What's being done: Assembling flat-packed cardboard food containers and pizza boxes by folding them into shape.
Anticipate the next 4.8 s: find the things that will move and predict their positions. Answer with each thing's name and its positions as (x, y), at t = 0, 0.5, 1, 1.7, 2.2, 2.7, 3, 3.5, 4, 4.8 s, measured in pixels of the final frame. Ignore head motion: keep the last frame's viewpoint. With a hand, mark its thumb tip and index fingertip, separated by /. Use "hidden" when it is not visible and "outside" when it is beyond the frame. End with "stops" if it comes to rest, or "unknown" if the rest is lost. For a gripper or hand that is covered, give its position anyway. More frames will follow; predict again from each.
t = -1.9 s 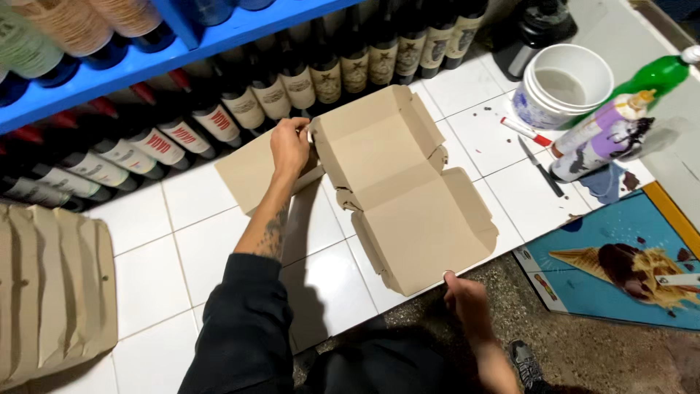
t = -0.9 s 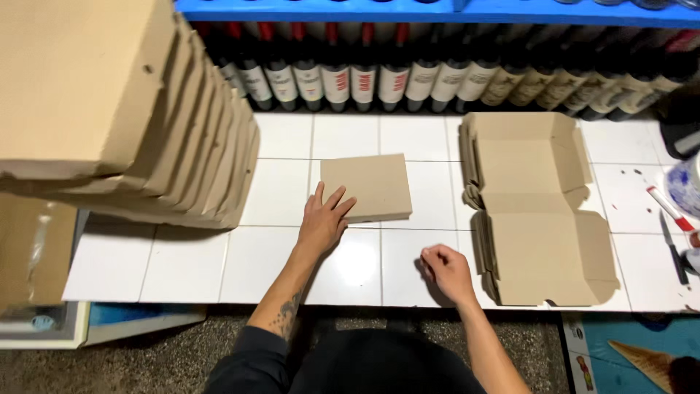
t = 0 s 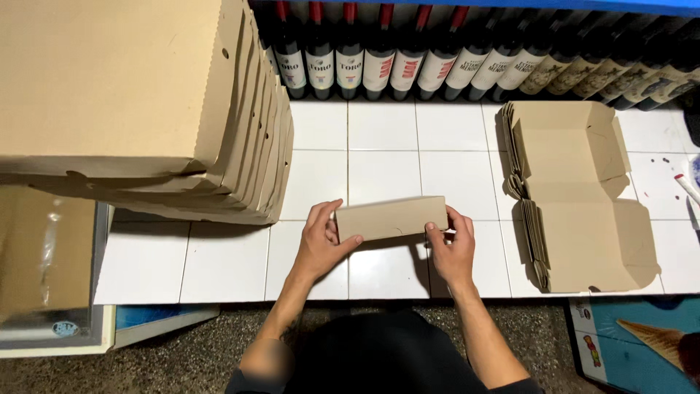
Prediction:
small cardboard clamshell box: (390, 219) (400, 206) (403, 210) (407, 206) (410, 203) (394, 211) (402, 207) (408, 207) (401, 198) (389, 197)
left hand: (360, 241)/(339, 204) (368, 230)/(362, 198) (381, 228)/(365, 198) (392, 223)/(383, 197) (394, 216)/(386, 193) (358, 178)/(360, 157) (354, 182)/(349, 158) (376, 193)/(373, 156) (329, 185)/(326, 174) (353, 224)/(350, 224)
right hand: (430, 225)/(445, 210) (404, 231)/(401, 217) (407, 239)/(401, 224) (407, 241)/(400, 223) (403, 237)/(402, 219) (413, 266)/(418, 259) (437, 259)/(442, 241) (444, 255)/(441, 247) (471, 257)/(453, 224) (456, 265)/(448, 248)

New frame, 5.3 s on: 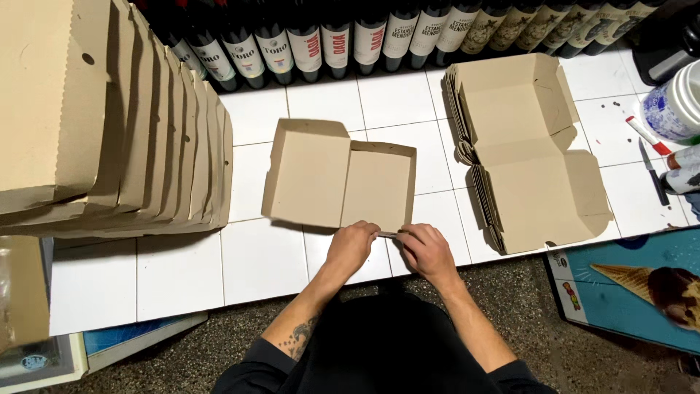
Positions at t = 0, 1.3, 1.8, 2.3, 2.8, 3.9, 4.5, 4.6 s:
small cardboard clamshell box: (342, 181) (346, 179) (347, 177) (344, 179) (345, 177) (377, 176) stops
left hand: (374, 234)/(379, 232) (344, 238)/(351, 233) (351, 232)/(357, 230) (339, 229)/(341, 230) (347, 231)/(337, 232) (329, 177)/(332, 159) (330, 231)/(337, 225) (328, 230)/(335, 225)
right hand: (403, 241)/(398, 237) (396, 237)/(394, 234) (395, 237)/(394, 235) (396, 239)/(395, 230) (419, 223)/(416, 212) (395, 237)/(381, 228) (372, 241)/(365, 235) (378, 239)/(370, 231)

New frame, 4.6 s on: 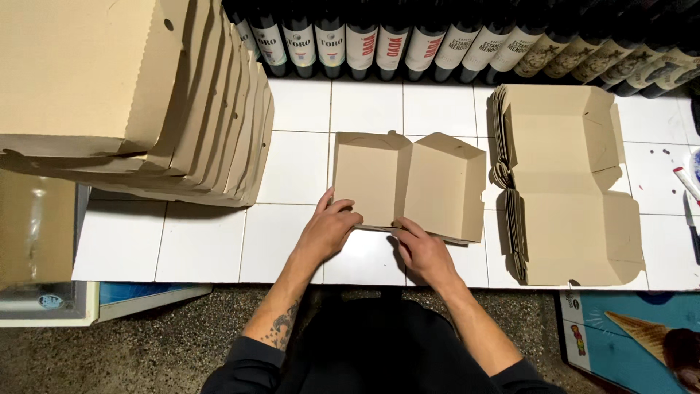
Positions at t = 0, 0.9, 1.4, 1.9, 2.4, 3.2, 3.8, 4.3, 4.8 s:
small cardboard clamshell box: (407, 186) (409, 181) (412, 184) (408, 186) (407, 184) (368, 168) (366, 169) (366, 166) (379, 181)
left hand: (352, 227)/(359, 223) (346, 228)/(350, 224) (337, 227)/(338, 227) (321, 228)/(322, 232) (344, 245)/(336, 221) (341, 219)/(353, 207) (408, 231)/(412, 230) (401, 233)/(404, 237) (348, 238)/(347, 237)
right hand: (400, 245)/(393, 236) (396, 232)/(388, 226) (407, 237)/(405, 229) (418, 245)/(412, 232) (462, 236)/(453, 224) (432, 244)/(428, 236) (428, 247)/(422, 238) (442, 251)/(439, 245) (460, 243)/(441, 226)

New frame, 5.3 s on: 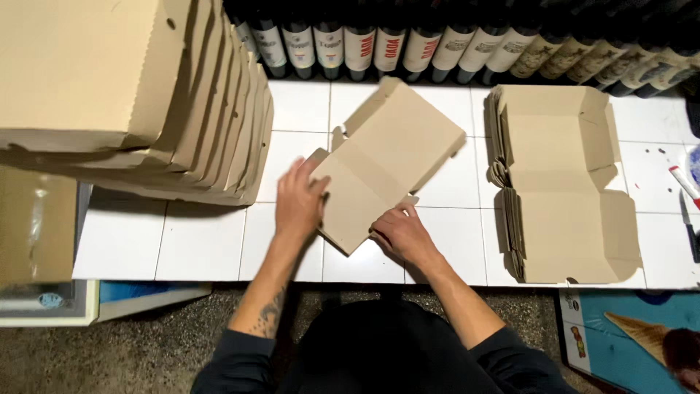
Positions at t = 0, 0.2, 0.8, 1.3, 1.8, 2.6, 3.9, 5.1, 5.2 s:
small cardboard clamshell box: (383, 164) (377, 166) (375, 178) (368, 180) (379, 181) (369, 188) (539, 188) (565, 185) (569, 183)
left hand: (327, 196)/(328, 182) (328, 230)/(329, 225) (310, 238)/(315, 237) (280, 244)/(281, 240) (293, 222)/(281, 211) (302, 254)/(291, 232) (452, 209)/(448, 211) (520, 218)/(504, 203) (524, 216)/(497, 203)
right hand: (371, 234)/(372, 229) (356, 231)/(349, 229) (342, 232)/(334, 229) (355, 237)/(350, 227) (384, 255)/(367, 238) (419, 212)/(419, 212) (632, 179)/(626, 170) (649, 199)/(650, 188) (650, 218)/(650, 204)

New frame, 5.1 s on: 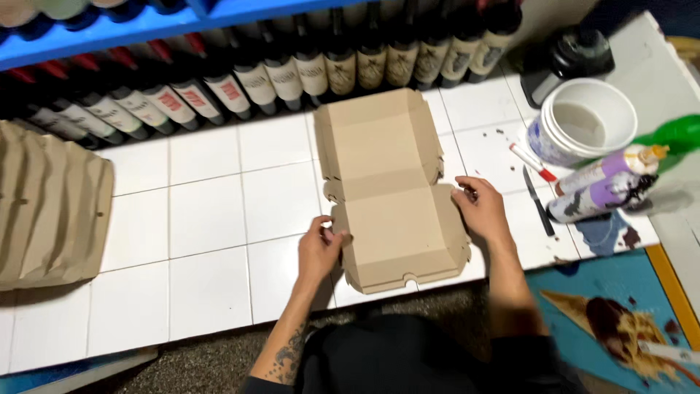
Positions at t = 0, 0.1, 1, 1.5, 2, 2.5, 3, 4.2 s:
left hand: (342, 235)/(330, 222) (342, 233)/(324, 224) (334, 241)/(332, 235) (249, 275)/(242, 262) (106, 359)/(102, 342) outside outside outside
right hand: (456, 191)/(458, 179) (458, 210)/(464, 195) (467, 248)/(474, 230) (393, 234)/(390, 227) (214, 296)/(211, 297) (152, 288)/(152, 292) outside outside/(21, 245)

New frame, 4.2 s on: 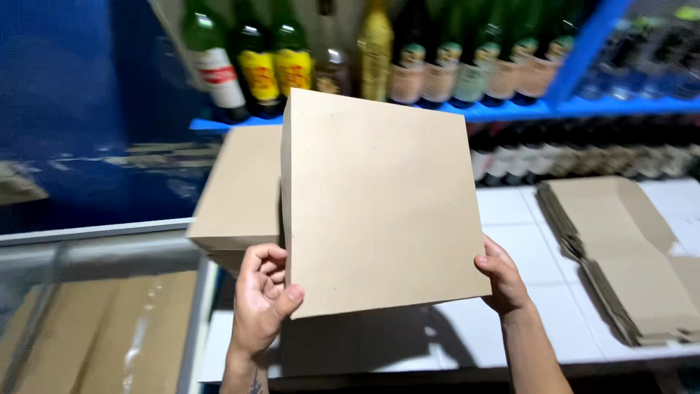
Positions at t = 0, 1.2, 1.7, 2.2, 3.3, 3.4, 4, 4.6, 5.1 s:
large cardboard pizza box: (383, 202) (489, 324) (503, 321) (469, 281) (476, 285) (476, 284) (480, 284) (474, 282) (479, 281)
left hand: (298, 289)/(282, 256) (436, 360)/(406, 341) (417, 276)/(414, 265) (428, 240)/(401, 217) (436, 346)/(419, 333) (432, 346)/(417, 331) (457, 372)/(454, 363) outside outside
right hand: (475, 258)/(452, 231) (577, 339)/(577, 325) (619, 260)/(589, 248) (512, 230)/(514, 214) (549, 344)/(550, 329) (552, 349)/(553, 327) outside/(579, 384) outside/(575, 385) outside/(563, 377)

